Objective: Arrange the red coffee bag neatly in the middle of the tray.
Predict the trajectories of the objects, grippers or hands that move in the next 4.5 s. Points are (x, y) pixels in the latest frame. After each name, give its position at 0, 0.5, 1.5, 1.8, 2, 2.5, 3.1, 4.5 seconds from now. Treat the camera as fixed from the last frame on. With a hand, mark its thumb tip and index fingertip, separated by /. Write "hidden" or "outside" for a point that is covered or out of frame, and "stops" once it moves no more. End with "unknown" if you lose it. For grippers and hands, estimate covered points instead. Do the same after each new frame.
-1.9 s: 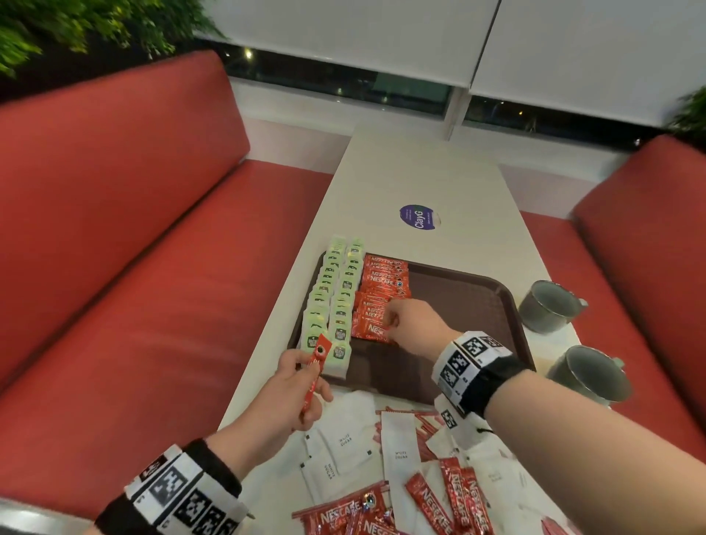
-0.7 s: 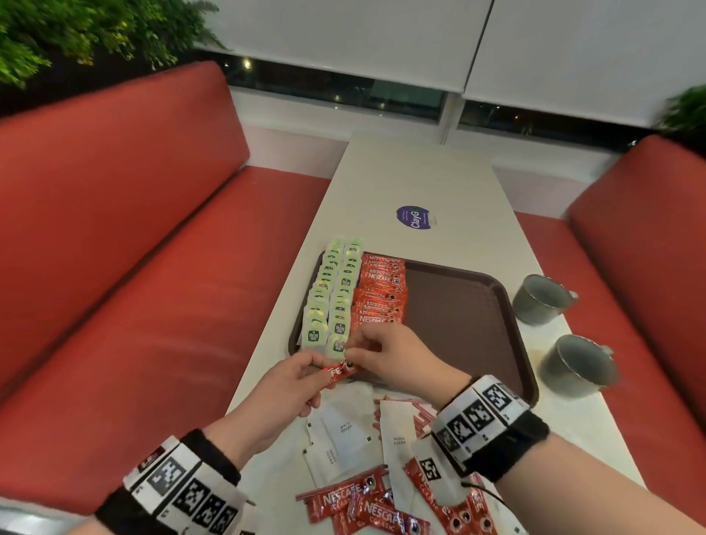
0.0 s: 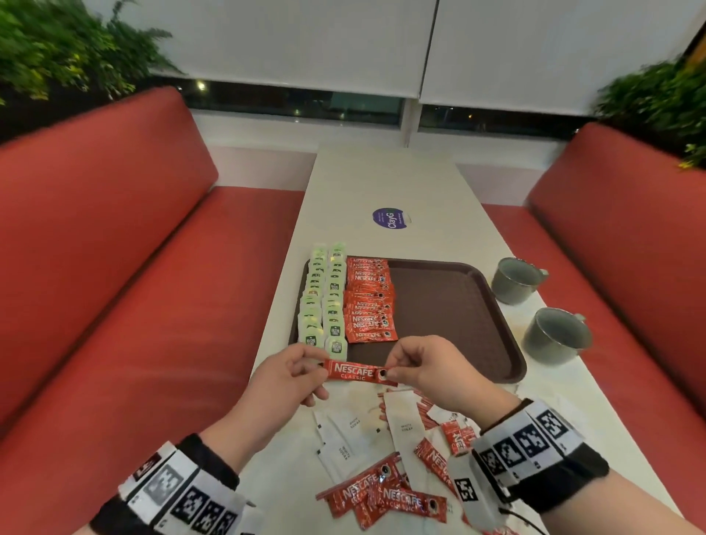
red Nescafe coffee sachet: (359, 373) (370, 341) stops
red Nescafe coffee sachet: (437, 464) (437, 464) (437, 464) (437, 464) (436, 465) (428, 419) (496, 423) (410, 341)
red Nescafe coffee sachet: (464, 458) (464, 458) (464, 458) (464, 458) (469, 449) (481, 424) (497, 394) (401, 394)
red Nescafe coffee sachet: (482, 463) (482, 463) (482, 463) (482, 463) (486, 450) (494, 419) (505, 383) (388, 410)
red Nescafe coffee sachet: (360, 485) (360, 485) (360, 485) (386, 474) (377, 467) (356, 451) (330, 432) hidden
red Nescafe coffee sachet: (373, 505) (373, 505) (373, 505) hidden hidden hidden (335, 396) hidden
left hand: (323, 372)/(330, 361) (291, 417)/(292, 408) (366, 487)/(360, 452) (413, 521)/(404, 450) (409, 489)/(403, 455) (391, 451)/(403, 435) (344, 400)/(351, 392) (396, 363)/(396, 359)
right hand: (385, 372)/(390, 376) (389, 338)/(392, 338) (465, 410)/(467, 406) (470, 494)/(466, 439) (444, 507)/(445, 432) (454, 439)/(432, 399) (490, 417)/(492, 408) (432, 359)/(423, 376)

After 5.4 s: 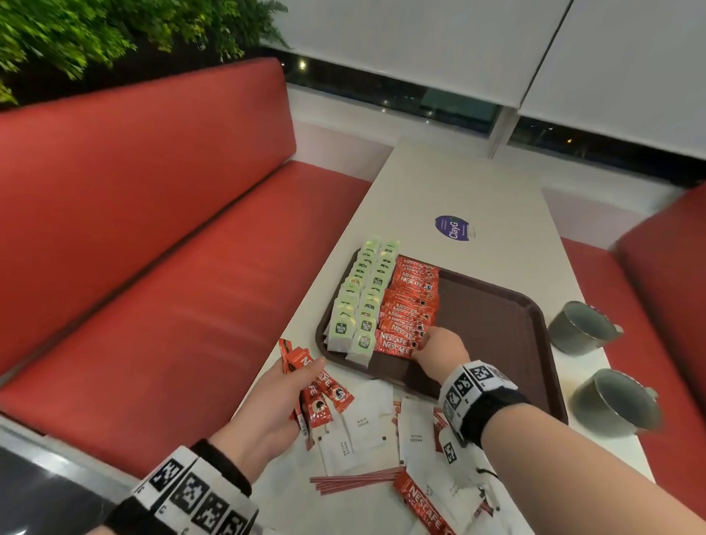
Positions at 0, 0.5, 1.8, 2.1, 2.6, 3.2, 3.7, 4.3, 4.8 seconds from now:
red Nescafe coffee sachet: (330, 386) (346, 368) (399, 345) hidden hidden hidden hidden hidden hidden
red Nescafe coffee sachet: (314, 402) (342, 391) (358, 366) (383, 355) (393, 360) (396, 358) hidden hidden hidden
red Nescafe coffee sachet: hidden (329, 406) (332, 399) (336, 401) (342, 397) (370, 378) (375, 359) (378, 357) (395, 360)
red Nescafe coffee sachet: (288, 359) (310, 348) (320, 349) (323, 350) (320, 366) (329, 358) (329, 369) (326, 345) (321, 334)
left hand: (327, 358)/(328, 355) (349, 349)/(350, 347) (348, 350)/(352, 343) (351, 349)/(352, 347) (336, 359)/(344, 352) (360, 347)/(359, 343) (345, 340)/(358, 340) (348, 351)/(354, 344) (332, 338)/(339, 340)
right hand: (418, 344)/(417, 347) (359, 381)/(365, 382) (380, 353)/(385, 364) (399, 364)/(400, 366) (415, 357)/(410, 359) (384, 370)/(384, 381) (410, 357)/(402, 359) (396, 367)/(404, 343) (405, 319)/(396, 322)

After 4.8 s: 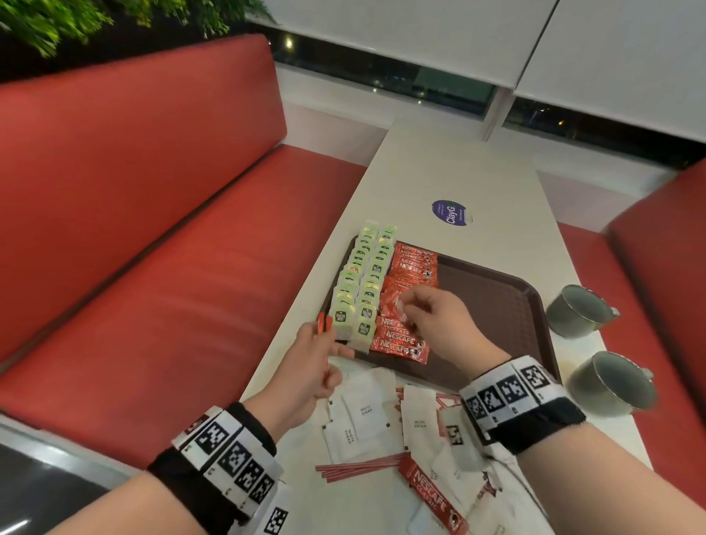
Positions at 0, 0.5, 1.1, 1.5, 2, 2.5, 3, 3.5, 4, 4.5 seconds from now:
red Nescafe coffee sachet: (323, 324) (317, 369) (368, 371) (410, 352) (405, 340) (393, 346) (393, 346) (393, 346) (393, 346) hidden
red Nescafe coffee sachet: (431, 493) (431, 493) (431, 493) (431, 493) (431, 493) (431, 495) (442, 504) (412, 408) (352, 345) (392, 354)
red Nescafe coffee sachet: hidden hidden outside outside outside outside outside (487, 462) (387, 352) (401, 346)
left hand: (334, 328)/(341, 330) (318, 350)/(333, 361) (375, 377)/(385, 367) (397, 347)/(409, 352) (386, 338)/(396, 346) (412, 466)/(417, 446) (445, 499)/(460, 483) (410, 418)/(417, 415) (348, 339)/(354, 339) (389, 343)/(395, 343)
right hand: (408, 307)/(399, 311) (406, 341)/(391, 346) (393, 359)/(393, 359) (495, 418)/(491, 420) (567, 532)/(565, 530) outside outside (508, 499)/(520, 499) (398, 353)/(400, 356) (413, 357)/(415, 352)

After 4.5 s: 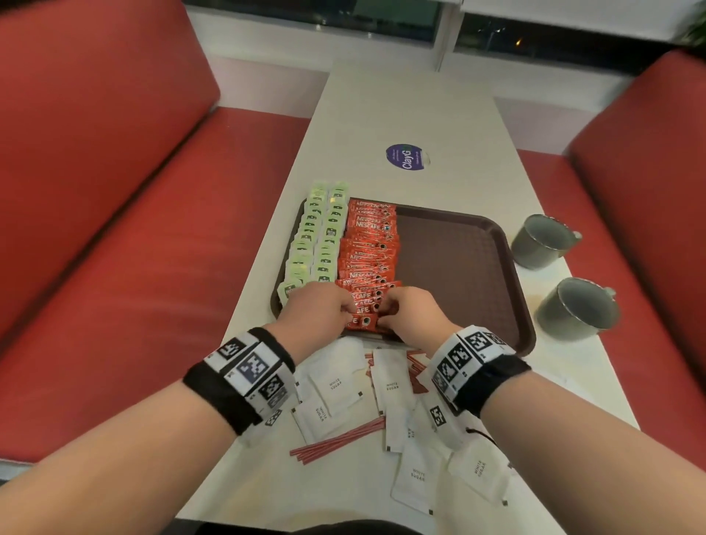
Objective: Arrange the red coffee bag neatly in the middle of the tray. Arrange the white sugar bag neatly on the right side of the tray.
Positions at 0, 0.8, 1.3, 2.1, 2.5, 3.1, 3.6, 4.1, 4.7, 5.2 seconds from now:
red Nescafe coffee sachet: (355, 321) (372, 323) (366, 324) stops
white sugar packet: hidden hidden hidden hidden hidden hidden hidden (443, 395) (399, 362) (369, 351)
left hand: (350, 310)/(357, 309) (354, 313)/(357, 312) (355, 311)/(353, 298) (307, 300)/(306, 294) (300, 300)/(300, 293) (362, 368)/(365, 353) (438, 423)/(443, 399) (454, 412)/(458, 388) (408, 354)/(419, 370) (373, 340)/(386, 335)
right hand: (379, 319)/(380, 314) (397, 288)/(387, 278) (391, 241)/(395, 248) (399, 197)/(380, 222) (395, 182)/(381, 212) (522, 381)/(516, 360) (482, 432)/(487, 416) (471, 410)/(481, 397) (466, 378)/(467, 363) (466, 372)/(459, 373)

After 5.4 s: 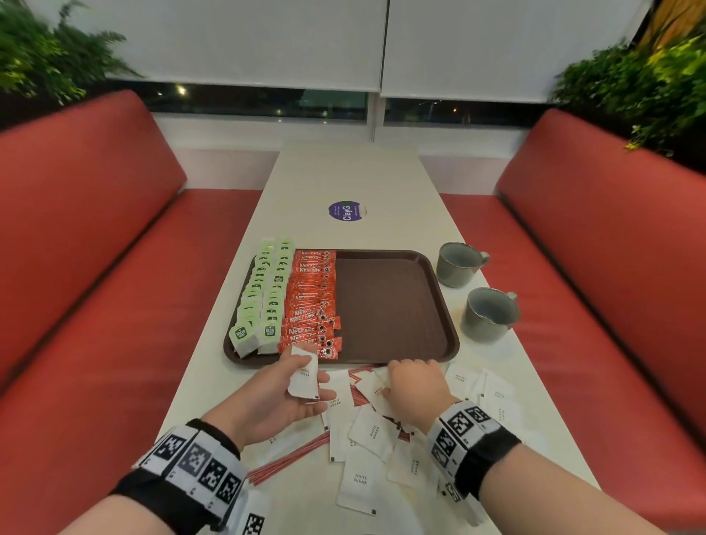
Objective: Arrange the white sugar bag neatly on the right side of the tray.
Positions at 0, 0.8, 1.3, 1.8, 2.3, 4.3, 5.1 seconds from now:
white sugar packet: hidden hidden hidden (369, 420) (335, 386) (345, 255) (342, 244)
white sugar packet: (375, 389) (369, 358) (301, 385) (286, 414) (305, 387) (291, 299) (313, 269)
white sugar packet: (303, 373) (344, 373) hidden hidden hidden hidden (288, 297)
left hand: (309, 357)/(321, 353) (359, 324)/(376, 339) (320, 350)/(330, 361) (298, 399)/(309, 390) (335, 390)/(330, 366) (297, 306)/(299, 297) (297, 279)/(300, 276)
right hand: (384, 381)/(392, 377) (384, 366)/(380, 354) (417, 420)/(409, 415) (366, 431)/(368, 420) (353, 383)/(364, 391) (353, 250)/(357, 254) (325, 275)/(327, 274)

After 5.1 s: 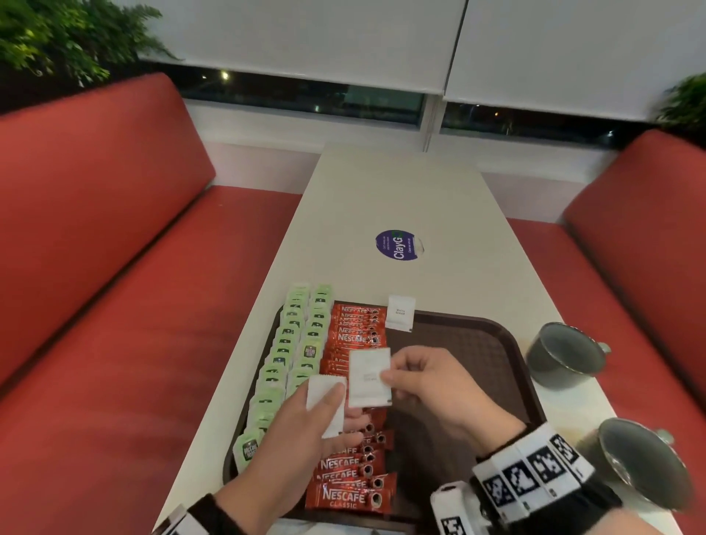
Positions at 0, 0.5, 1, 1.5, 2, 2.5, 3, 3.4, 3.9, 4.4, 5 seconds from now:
white sugar packet: (370, 377) (400, 318) (398, 324) hidden hidden hidden hidden hidden hidden hidden hidden
white sugar packet: (325, 404) (310, 415) (323, 398) (409, 329) (400, 325) stops
white sugar packet: hidden hidden hidden hidden hidden outside outside outside outside (419, 530) (423, 339)
white sugar packet: hidden hidden hidden hidden hidden outside outside outside outside outside (330, 446)
left hand: (342, 385)/(346, 376) (309, 400)/(319, 388) (325, 388)/(330, 372) (321, 402)/(322, 397) (213, 514)/(221, 513) outside/(211, 532) outside outside outside outside/(366, 502) (324, 445)/(331, 421)
right hand: (383, 378)/(389, 384) (410, 321)/(413, 317) (343, 384)/(347, 389) (421, 332)/(423, 335) (415, 328)/(415, 324) (406, 378)/(403, 375) outside outside outside (404, 532)/(399, 511) (429, 339)/(427, 340)

